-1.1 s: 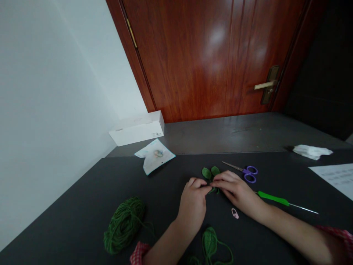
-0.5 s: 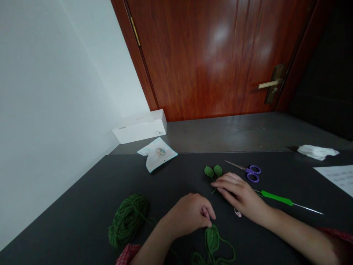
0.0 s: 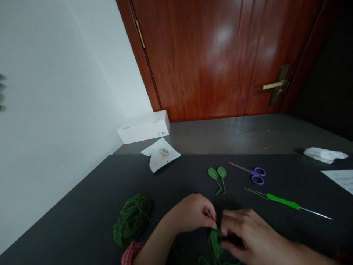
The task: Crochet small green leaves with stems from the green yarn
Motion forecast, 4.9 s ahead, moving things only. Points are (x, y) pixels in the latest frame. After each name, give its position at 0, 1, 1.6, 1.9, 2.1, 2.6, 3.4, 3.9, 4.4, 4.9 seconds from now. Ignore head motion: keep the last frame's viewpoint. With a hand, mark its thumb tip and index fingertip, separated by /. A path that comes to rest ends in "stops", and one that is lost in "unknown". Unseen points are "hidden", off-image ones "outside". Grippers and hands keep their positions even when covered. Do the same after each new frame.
green crocheted leaf with trailing yarn: (215, 239) (221, 239) (207, 194) (199, 177) (215, 190) (183, 168) (215, 188) (213, 190) (214, 189) (214, 201)
left hand: (217, 231)/(220, 228) (227, 231)/(234, 238) (207, 187)/(212, 182) (197, 172)/(198, 164) (214, 184)/(217, 175) (180, 165)/(177, 158) (211, 184)/(209, 174) (207, 182)/(207, 172) (231, 205)/(228, 190) (232, 223)/(233, 208)
right hand: (227, 244)/(227, 242) (233, 234)/(235, 245) outside (237, 247)/(239, 260) (237, 214)/(225, 187) (228, 221)/(216, 228) (228, 208)/(229, 212) (228, 210)/(229, 216) (228, 216)/(228, 219) (227, 227)/(227, 227)

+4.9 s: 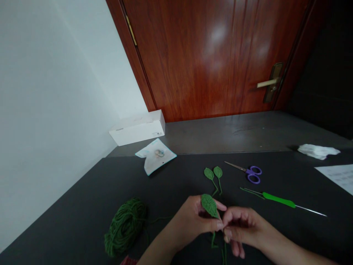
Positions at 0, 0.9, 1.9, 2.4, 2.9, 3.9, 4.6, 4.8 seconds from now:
green crocheted leaf with trailing yarn: (209, 205) (202, 189) (217, 191) (222, 194) (211, 199) (207, 200) (206, 203) (204, 203)
left hand: (227, 228)/(229, 212) (227, 220)/(228, 208) (224, 217)/(221, 215) (228, 222)/(226, 210) (212, 195)/(213, 198) (209, 193)/(209, 193) (212, 196)/(211, 200) (206, 194)/(206, 198)
right hand: (223, 233)/(223, 232) (224, 218)/(226, 223) (222, 215)/(225, 218) (224, 209)/(226, 215) (221, 219)/(221, 217) (223, 218)/(225, 225) (225, 215)/(226, 232) (228, 214)/(226, 232)

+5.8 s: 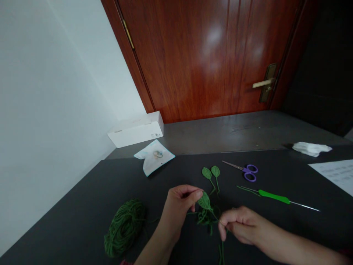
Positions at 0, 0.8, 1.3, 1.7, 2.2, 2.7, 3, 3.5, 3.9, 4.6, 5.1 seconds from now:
green crocheted leaf with trailing yarn: (203, 200) (203, 211) (199, 211) (198, 212) (203, 214) (209, 214) (212, 208) (213, 201) (213, 205) (219, 202) (225, 207)
left hand: (202, 191)/(204, 193) (213, 221)/(215, 217) (210, 217)/(212, 216) (208, 217)/(211, 217) (214, 216)/(223, 214) (225, 224)/(228, 214) (220, 209)/(217, 200) (223, 210)/(219, 196) (219, 220)/(220, 198) (219, 218)/(216, 192) (224, 220)/(222, 199)
right hand: (227, 229)/(225, 244) (231, 224)/(224, 237) (229, 220)/(233, 239) (231, 221)/(227, 239) (223, 212)/(222, 219) (221, 223)/(222, 223) (225, 212)/(227, 224) (219, 211)/(226, 219) (222, 214)/(227, 222) (220, 205)/(225, 208) (221, 205)/(225, 211)

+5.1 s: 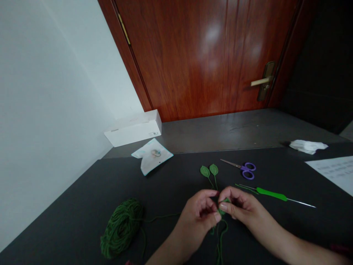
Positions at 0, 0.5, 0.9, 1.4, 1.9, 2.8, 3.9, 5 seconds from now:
green crocheted leaf with trailing yarn: (224, 205) (223, 203) (223, 203) (221, 204) (221, 209) (227, 198) (218, 198) (217, 200)
left hand: (223, 218)/(220, 197) (219, 216)/(215, 192) (208, 207)/(209, 188) (201, 211)/(210, 192) (212, 210)/(217, 211) (210, 201)/(211, 205) (219, 205)/(216, 211) (219, 205)/(219, 206)
right hand: (220, 204)/(224, 210) (218, 207)/(218, 209) (219, 203)/(219, 207) (218, 206)/(218, 206) (220, 213)/(222, 209) (225, 197)/(227, 197) (218, 205)/(219, 206) (217, 211)/(218, 215)

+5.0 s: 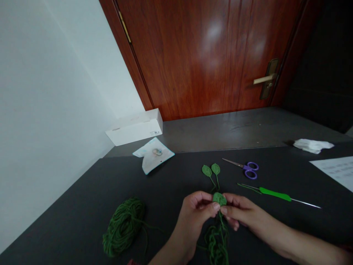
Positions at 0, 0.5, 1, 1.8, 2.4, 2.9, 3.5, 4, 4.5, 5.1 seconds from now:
green crocheted leaf with trailing yarn: (220, 199) (218, 203) (218, 205) (209, 195) (208, 195) (208, 200) (207, 199) (209, 203) (216, 228) (214, 228)
left hand: (221, 205)/(221, 206) (221, 213)/(220, 211) (223, 213)/(224, 201) (213, 199)/(215, 190) (213, 200)/(212, 187) (216, 204)/(218, 198) (212, 202)/(216, 199) (215, 209)/(218, 199) (219, 236)/(232, 211) (223, 242)/(231, 215)
right hand: (219, 212)/(220, 215) (222, 213)/(222, 215) (220, 216)/(217, 221) (219, 211)/(221, 215) (223, 208)/(222, 213) (224, 211)/(219, 217) (224, 208)/(222, 216) (229, 215)/(221, 219) (232, 227)/(227, 240) (234, 229)/(243, 260)

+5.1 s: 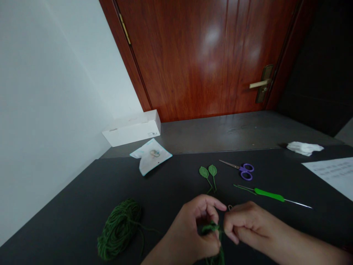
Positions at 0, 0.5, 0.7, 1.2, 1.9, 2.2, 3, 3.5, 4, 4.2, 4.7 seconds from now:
green crocheted leaf with trailing yarn: (210, 228) (208, 217) (208, 218) (205, 204) (204, 201) (200, 197) (205, 202) (206, 204) (205, 200) stops
left hand: (219, 242)/(227, 215) (216, 229)/(221, 203) (215, 228)/(220, 201) (213, 209)/(210, 191) (207, 198)/(202, 185) (205, 197)/(200, 185) (211, 205)/(211, 199) (209, 201)/(209, 195) (206, 197)/(203, 183) (203, 195)/(200, 181) (205, 195)/(201, 181)
right hand: (230, 229)/(238, 259) (234, 227)/(232, 243) (231, 232)/(224, 241) (220, 208)/(216, 208) (220, 207)/(217, 215) (226, 191)/(216, 193) (216, 211)/(215, 217) (216, 212)/(214, 222) (219, 205)/(216, 213) (217, 202)/(218, 209) (216, 211)/(218, 217)

